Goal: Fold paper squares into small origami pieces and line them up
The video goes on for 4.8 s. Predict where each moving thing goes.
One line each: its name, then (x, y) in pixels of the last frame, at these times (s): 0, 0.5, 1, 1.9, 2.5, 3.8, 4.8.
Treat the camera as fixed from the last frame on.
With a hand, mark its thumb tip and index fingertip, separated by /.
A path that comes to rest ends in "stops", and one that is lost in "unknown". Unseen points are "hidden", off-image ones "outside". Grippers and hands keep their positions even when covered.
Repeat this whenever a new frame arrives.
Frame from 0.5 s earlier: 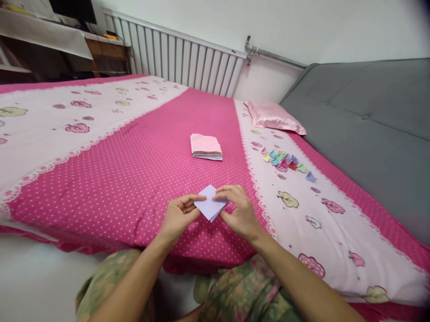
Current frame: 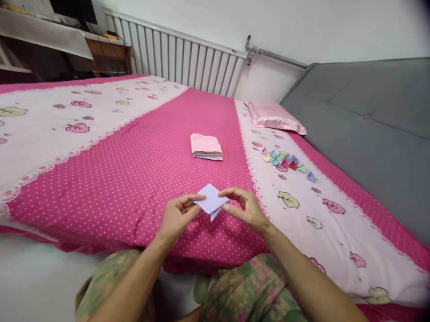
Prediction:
lavender origami paper: (211, 200) (212, 203) (213, 202) (209, 215) (207, 213) (203, 215) (210, 209)
left hand: (205, 205)/(205, 198) (205, 203)/(207, 200) (204, 201)/(205, 195) (207, 206)/(211, 207) (205, 201)/(208, 210) (208, 205)/(211, 214) (206, 204)/(210, 206)
right hand: (223, 207)/(220, 196) (217, 205)/(216, 201) (217, 202)/(225, 204) (214, 210)/(218, 209) (215, 215)/(208, 212) (213, 208)/(216, 202) (210, 208)/(212, 209)

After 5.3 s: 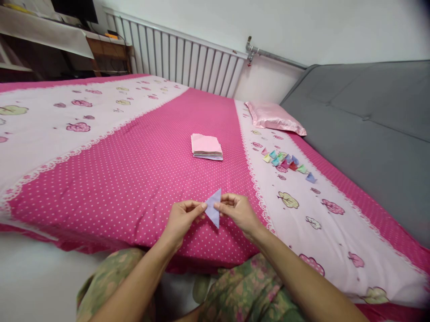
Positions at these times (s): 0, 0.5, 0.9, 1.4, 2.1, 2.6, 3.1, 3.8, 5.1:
left hand: (209, 205)/(208, 209) (207, 203)/(207, 208) (204, 201)/(204, 205) (205, 202)/(206, 206) (215, 209)/(219, 207) (213, 216)/(206, 194) (206, 203)/(209, 199) (214, 207)/(210, 200) (222, 212)/(220, 216)
right hand: (214, 205)/(213, 203) (211, 209)/(216, 214) (210, 217)/(212, 207) (218, 199)/(213, 199) (215, 211)/(210, 202) (219, 206)/(213, 199) (219, 204)/(213, 196) (216, 204)/(220, 196) (216, 202)/(219, 208)

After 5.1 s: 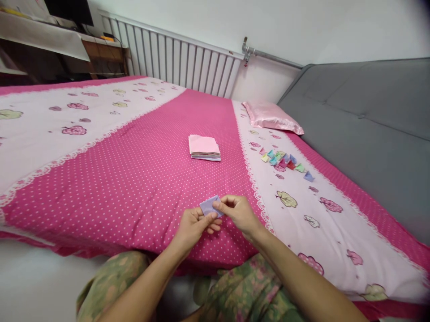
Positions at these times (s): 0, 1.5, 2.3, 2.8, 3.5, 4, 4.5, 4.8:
lavender origami paper: (211, 207) (214, 218) (207, 207) (203, 214) (207, 215) (212, 211) (211, 213) (210, 216)
left hand: (220, 213)/(218, 218) (213, 210)/(214, 205) (205, 203)/(208, 200) (204, 202)/(205, 208) (207, 204)/(210, 211) (214, 211)/(216, 201) (212, 208)/(214, 207) (212, 209)/(213, 212)
right hand: (214, 203)/(217, 210) (213, 205)/(212, 210) (210, 214)/(212, 201) (212, 230)/(204, 210) (211, 213)/(207, 213) (213, 207)/(213, 209) (213, 207)/(217, 199) (212, 208)/(210, 207)

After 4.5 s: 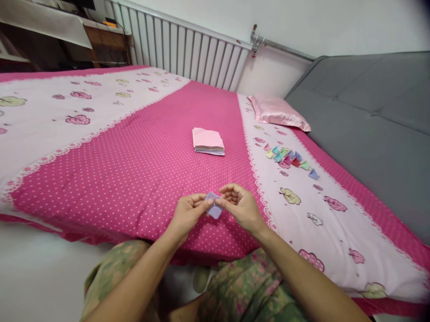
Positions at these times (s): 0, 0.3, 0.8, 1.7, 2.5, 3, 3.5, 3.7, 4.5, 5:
lavender origami paper: (214, 206) (213, 209) (214, 209) (215, 205) (214, 196) stops
left hand: (215, 201)/(217, 200) (215, 202)/(216, 205) (219, 208)/(216, 205) (215, 203)/(212, 204) (213, 200)/(207, 195) (212, 199)/(209, 198) (210, 198)/(209, 198) (211, 198)/(209, 197) (211, 198)/(206, 189) (209, 198)/(209, 190)
right hand: (216, 200)/(220, 193) (215, 201)/(213, 200) (215, 200)/(215, 200) (216, 201)/(217, 196) (216, 202)/(214, 201) (218, 199)/(216, 197) (218, 197)/(217, 198) (219, 198)/(220, 199) (216, 199)/(221, 199) (216, 198)/(216, 191)

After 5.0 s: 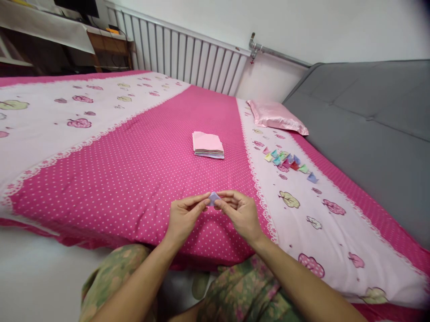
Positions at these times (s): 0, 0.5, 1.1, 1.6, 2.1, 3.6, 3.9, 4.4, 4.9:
lavender origami paper: (213, 199) (213, 203) (215, 207) (212, 202) (213, 205) (216, 202) (215, 205) (210, 208) (208, 207)
left hand: (210, 201)/(209, 194) (211, 203)/(210, 202) (213, 206)/(213, 202) (209, 201)/(212, 200) (210, 202)/(210, 200) (213, 204)/(211, 185) (216, 208)/(216, 192) (209, 208)/(217, 198) (205, 208)/(217, 199)
right hand: (216, 202)/(217, 195) (216, 203)/(215, 202) (218, 202)/(215, 203) (219, 199)/(218, 200) (216, 203)/(214, 202) (219, 197)/(217, 201) (217, 200)/(214, 203) (214, 201)/(213, 205) (211, 208)/(210, 201)

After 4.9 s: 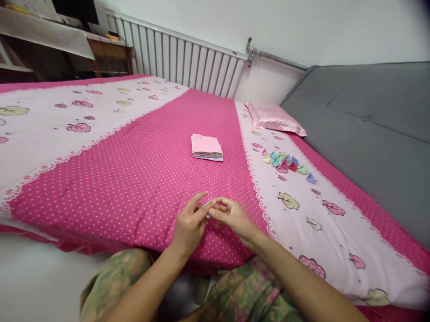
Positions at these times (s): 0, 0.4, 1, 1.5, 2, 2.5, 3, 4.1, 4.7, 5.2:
lavender origami paper: (208, 209) (212, 214) (218, 207) (216, 208) (213, 202) (210, 206) (209, 208) stops
left hand: (205, 211)/(216, 202) (209, 213)/(212, 193) (214, 209)/(221, 211) (218, 212)/(214, 218) (215, 208)/(211, 215) (209, 206)/(210, 203) (208, 210)/(210, 210) stops
right hand: (210, 211)/(210, 204) (213, 213)/(213, 201) (218, 206)/(221, 196) (217, 204)/(216, 202) (216, 205)/(216, 197) (214, 207)/(212, 206) stops

